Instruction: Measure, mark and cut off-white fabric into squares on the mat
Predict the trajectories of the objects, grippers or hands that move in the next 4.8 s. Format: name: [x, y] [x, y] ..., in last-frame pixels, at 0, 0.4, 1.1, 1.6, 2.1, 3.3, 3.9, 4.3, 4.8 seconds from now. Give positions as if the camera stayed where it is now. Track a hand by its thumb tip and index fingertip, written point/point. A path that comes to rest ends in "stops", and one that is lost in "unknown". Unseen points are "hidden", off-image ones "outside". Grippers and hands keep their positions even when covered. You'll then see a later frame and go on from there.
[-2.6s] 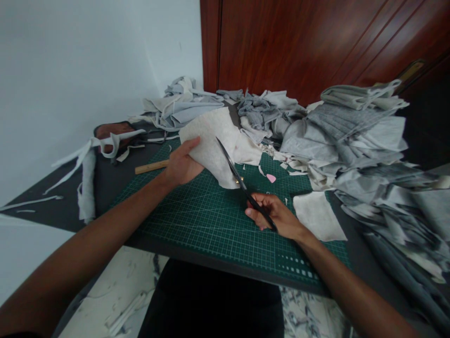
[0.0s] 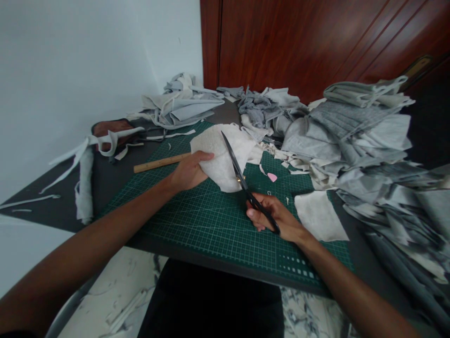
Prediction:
black tailor's scissors: [242, 181] [242, 182] [242, 180] [242, 180] [245, 180] [244, 179] [246, 178] [264, 164] [273, 162]
off-white fabric piece: [221, 156] [220, 155] [220, 153] [220, 154] [226, 162] [227, 162] [225, 164] [221, 168] [215, 173]
left hand: [216, 156]/[228, 139] [214, 153]/[227, 139] [214, 152]/[226, 137] [217, 154]/[229, 137] [224, 163]/[237, 155] [227, 167]/[242, 158] [226, 165]/[242, 155] [225, 156]/[240, 141] [228, 167]/[226, 156]
right hand: [243, 217]/[254, 216] [242, 219]/[255, 217] [241, 216]/[256, 216] [241, 214]/[256, 216] [244, 214]/[252, 214] [242, 214]/[256, 215] [242, 211]/[254, 213] [254, 191]/[266, 198] [262, 183]/[269, 193]

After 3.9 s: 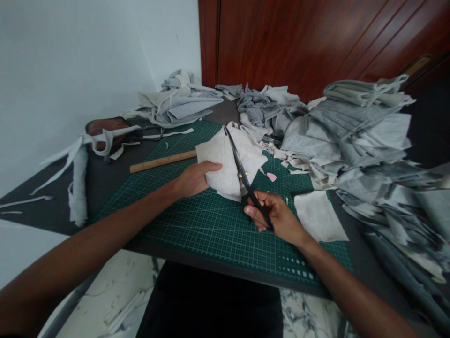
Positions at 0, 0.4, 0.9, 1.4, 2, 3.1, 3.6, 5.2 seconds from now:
black tailor's scissors: [245, 178] [264, 164] [272, 162] [270, 161] [267, 163] [263, 170] [261, 169] [255, 191]
off-white fabric piece: [224, 164] [219, 168] [213, 173] [207, 179] [206, 192] [216, 182] [221, 176] hidden
left hand: [224, 165]/[241, 155] [223, 156]/[239, 140] [226, 167]/[224, 155] [224, 168]/[236, 151] [217, 153]/[221, 136] [218, 174]/[232, 173] [234, 187]/[239, 166] unknown
right hand: [241, 213]/[253, 214] [253, 191]/[265, 199] [261, 183]/[268, 193] [258, 185]/[268, 195] [271, 185]/[272, 186] [274, 189]/[271, 185] [272, 188]/[270, 185] [275, 216]/[269, 220]

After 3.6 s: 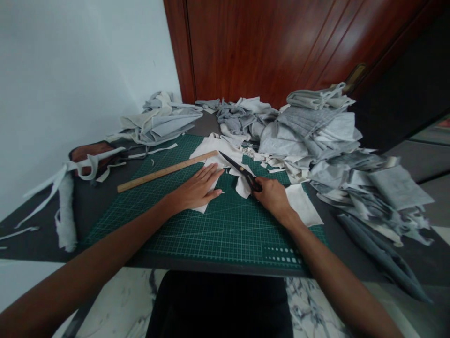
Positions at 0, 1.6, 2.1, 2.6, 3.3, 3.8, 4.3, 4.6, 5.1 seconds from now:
black tailor's scissors: [244, 173] [235, 194] [241, 195] [238, 197] [236, 189] [236, 191] stops
off-white fabric piece: [207, 185] hidden [189, 182] [193, 189] [203, 172] [204, 172] [203, 180] [202, 184] [197, 183]
right hand: [256, 189]/[254, 187] [252, 212]/[251, 217] [258, 211]/[261, 217] [256, 214]/[256, 219] [258, 209]/[249, 213] [265, 207]/[249, 217] [261, 207]/[246, 221] [259, 208]/[244, 220] [267, 202]/[244, 224]

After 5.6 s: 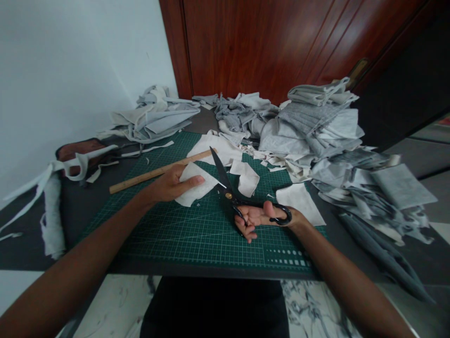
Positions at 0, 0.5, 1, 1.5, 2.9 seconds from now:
black tailor's scissors: [232, 195] [231, 195] [228, 196] [226, 196] [222, 196]

